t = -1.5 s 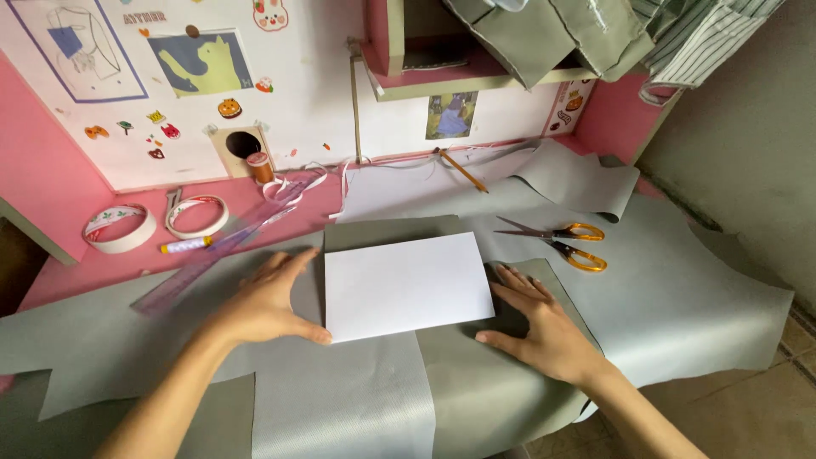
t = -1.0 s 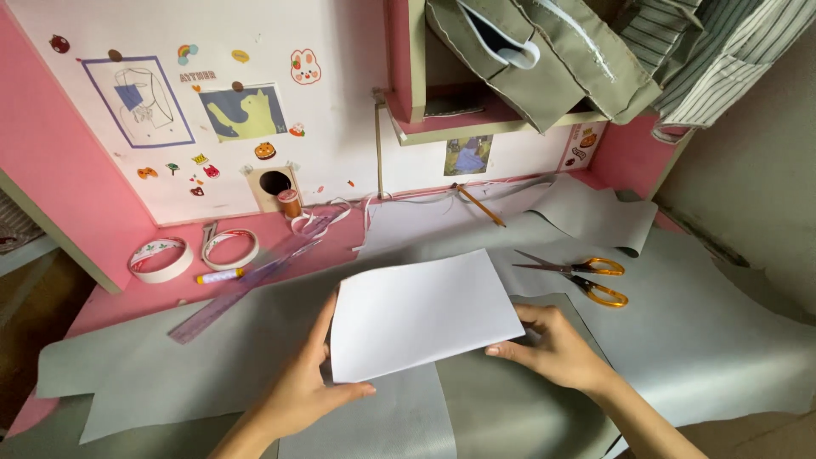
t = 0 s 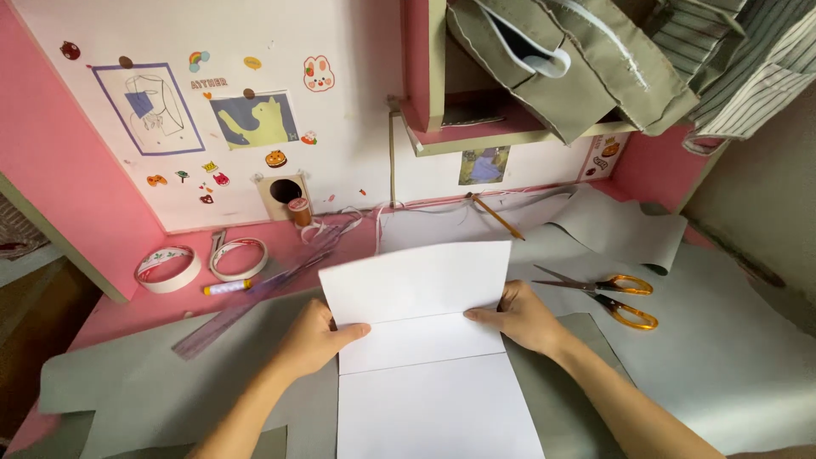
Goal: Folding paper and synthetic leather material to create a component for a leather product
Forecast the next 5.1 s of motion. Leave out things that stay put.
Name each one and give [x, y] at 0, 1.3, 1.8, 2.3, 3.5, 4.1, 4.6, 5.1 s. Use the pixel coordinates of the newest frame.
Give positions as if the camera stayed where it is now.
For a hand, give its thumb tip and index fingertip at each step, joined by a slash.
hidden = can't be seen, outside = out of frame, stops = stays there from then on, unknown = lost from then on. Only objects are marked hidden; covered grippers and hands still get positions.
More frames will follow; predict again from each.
folded panel of white paper backed with olive synthetic leather: [421, 342] [428, 353] [438, 338] [432, 342] [430, 321] [437, 295] [435, 305] [433, 310]
left hand: [365, 330]/[368, 324] outside/[386, 388] [399, 378]/[373, 315] [343, 379]/[372, 365] [377, 325]/[363, 308] [372, 320]/[371, 309] [369, 313]/[365, 327] [370, 317]/[367, 327]
right hand: [468, 315]/[470, 319] [494, 314]/[495, 321] [497, 316]/[488, 309] [499, 317]/[490, 315] [496, 304]/[492, 287] [502, 235]/[507, 256] [509, 235]/[507, 271] [501, 238]/[500, 269]

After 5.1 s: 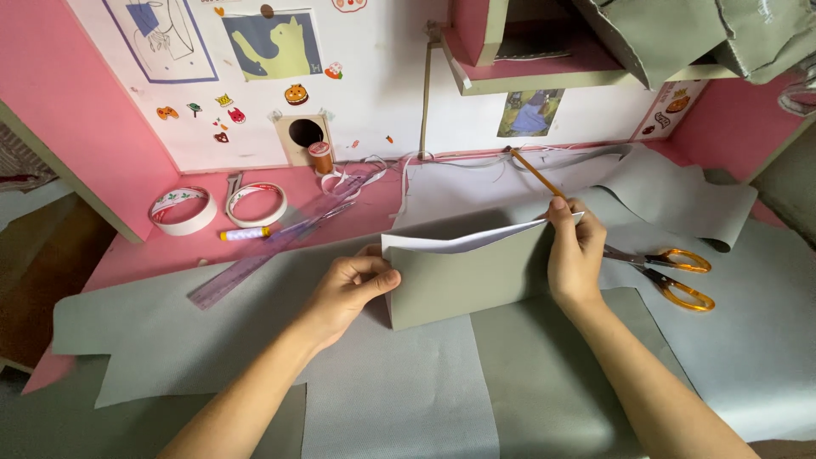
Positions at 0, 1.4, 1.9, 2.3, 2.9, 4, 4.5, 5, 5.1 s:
folded panel of white paper backed with olive synthetic leather: [469, 272] [467, 267] [460, 268] [456, 270] [448, 262] [447, 264] [448, 263] stops
left hand: [400, 274]/[395, 285] [408, 318]/[400, 291] [405, 303]/[397, 285] [405, 307]/[400, 288] [404, 306]/[399, 294] [404, 306]/[399, 297] [404, 310]/[401, 299] [408, 308]/[399, 301] [408, 308]/[404, 309]
right hand: [556, 195]/[549, 231] [448, 289]/[444, 268] [447, 264]/[453, 252] [440, 267]/[451, 252] [419, 275]/[434, 251] [427, 280]/[434, 262] [428, 278]/[440, 270] [432, 275]/[437, 263] [437, 282]/[439, 269]

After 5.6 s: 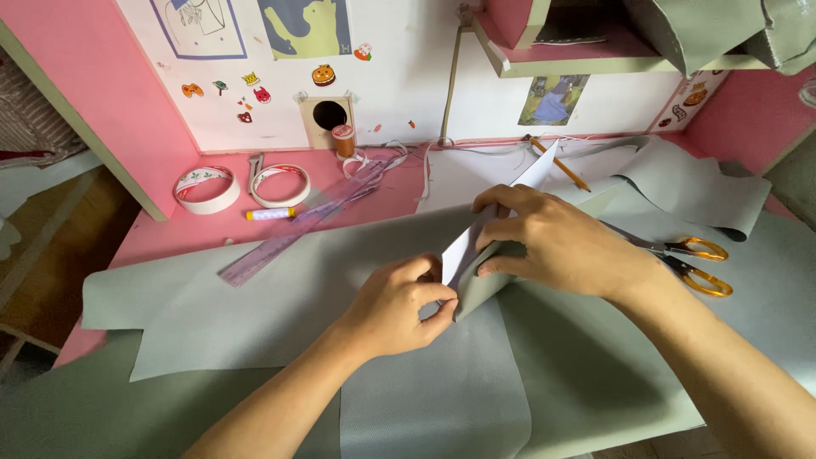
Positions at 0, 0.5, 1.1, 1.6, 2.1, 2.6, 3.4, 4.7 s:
left hand: [453, 301]/[445, 308] [446, 297]/[442, 307] [432, 284]/[445, 284] [429, 279]/[446, 277] [426, 277]/[440, 274] [423, 276]/[435, 270] [429, 282]/[453, 261] [447, 304]/[470, 301]
right hand: [481, 271]/[482, 252] [481, 270]/[480, 249] [479, 269]/[483, 245] [478, 273]/[481, 249] [477, 273]/[479, 248] [479, 273]/[480, 247] [477, 270]/[479, 247] [571, 295]/[575, 270]

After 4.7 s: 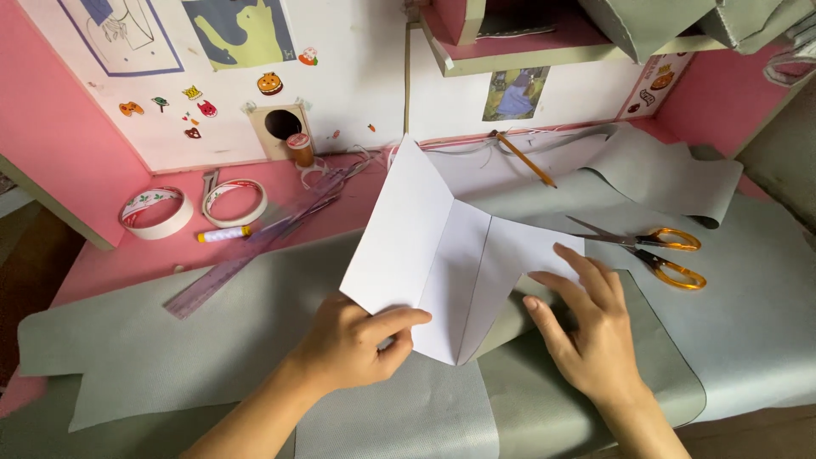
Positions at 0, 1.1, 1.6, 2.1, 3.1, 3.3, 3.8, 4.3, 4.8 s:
folded panel of white paper backed with olive synthetic leather: [453, 270] [469, 262] [465, 260] [463, 261] [462, 258] [462, 252] [486, 244] [460, 261] [455, 295]
left hand: [399, 323]/[421, 319] [435, 333]/[467, 303] [432, 334]/[467, 302] [437, 334]/[465, 301] [428, 314]/[438, 274] [390, 304]/[389, 262] [447, 358]/[460, 289] [434, 330]/[452, 277] [398, 287]/[321, 198]
right hand: [531, 303]/[534, 275] [507, 336]/[540, 323] [497, 343]/[505, 280] [495, 349]/[501, 280] [498, 338]/[504, 292] [501, 338]/[510, 302] [513, 324]/[531, 315] [526, 321]/[528, 327] [553, 316]/[526, 285]

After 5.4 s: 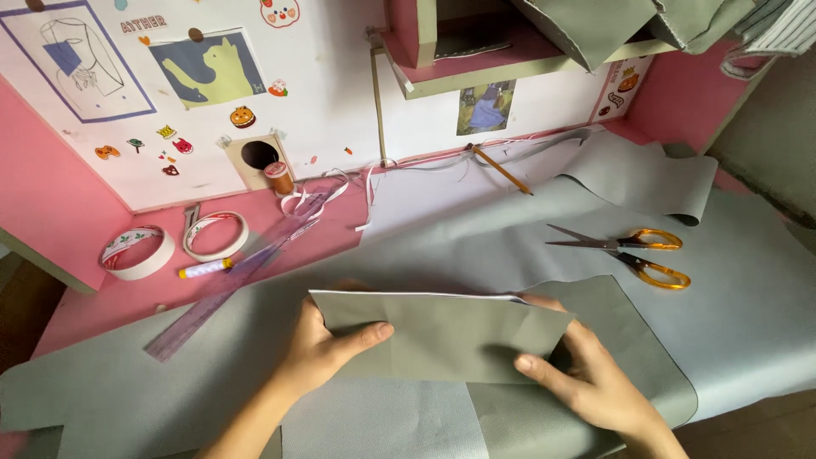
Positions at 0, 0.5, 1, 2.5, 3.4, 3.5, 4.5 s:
folded panel of white paper backed with olive synthetic leather: [440, 337] [439, 341] [440, 341] [443, 340] [441, 340] [441, 340] [422, 345]
left hand: [387, 329]/[381, 305] [374, 315]/[375, 313] [377, 311]/[327, 335] [376, 312]/[334, 334] [376, 311]/[327, 334] [376, 312]/[326, 334] [368, 322]/[338, 335]
right hand: [520, 359]/[511, 314] [518, 345]/[513, 322] [532, 332]/[512, 321] [533, 334]/[538, 350] [522, 337]/[565, 367] [523, 337]/[554, 365] [511, 281]/[505, 306]

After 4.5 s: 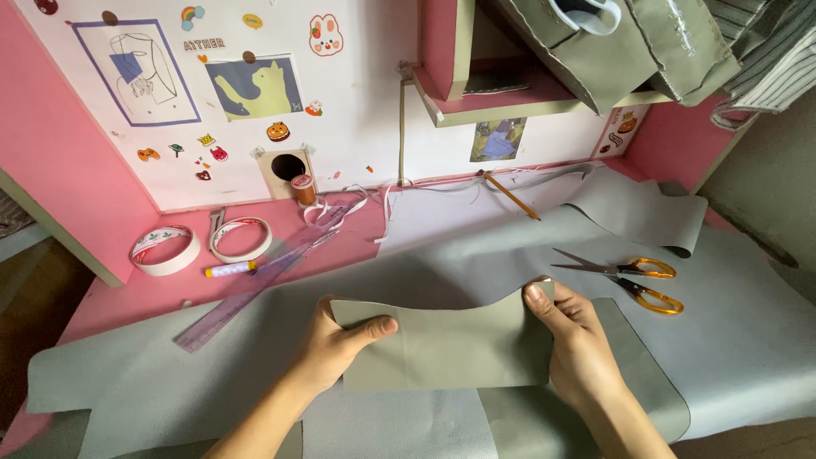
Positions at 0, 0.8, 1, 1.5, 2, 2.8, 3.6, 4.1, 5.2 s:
folded panel of white paper backed with olive synthetic leather: [446, 344] [440, 296] [443, 300] [443, 302] [452, 300] [441, 301] [447, 301] stops
left hand: [396, 322]/[367, 332] [407, 310]/[393, 305] [403, 315]/[393, 295] [376, 282]/[376, 269] [430, 276]/[446, 268] [480, 262]/[497, 257] [368, 274]/[373, 268] [372, 284]/[372, 270] [374, 282]/[375, 275]
right hand: [529, 290]/[522, 312] [519, 245]/[505, 243] [534, 258]/[518, 266] [533, 252]/[524, 244] [530, 253]/[525, 252] [517, 258]/[509, 253] [516, 257]/[509, 252] [530, 254]/[526, 236] [531, 248]/[519, 259]

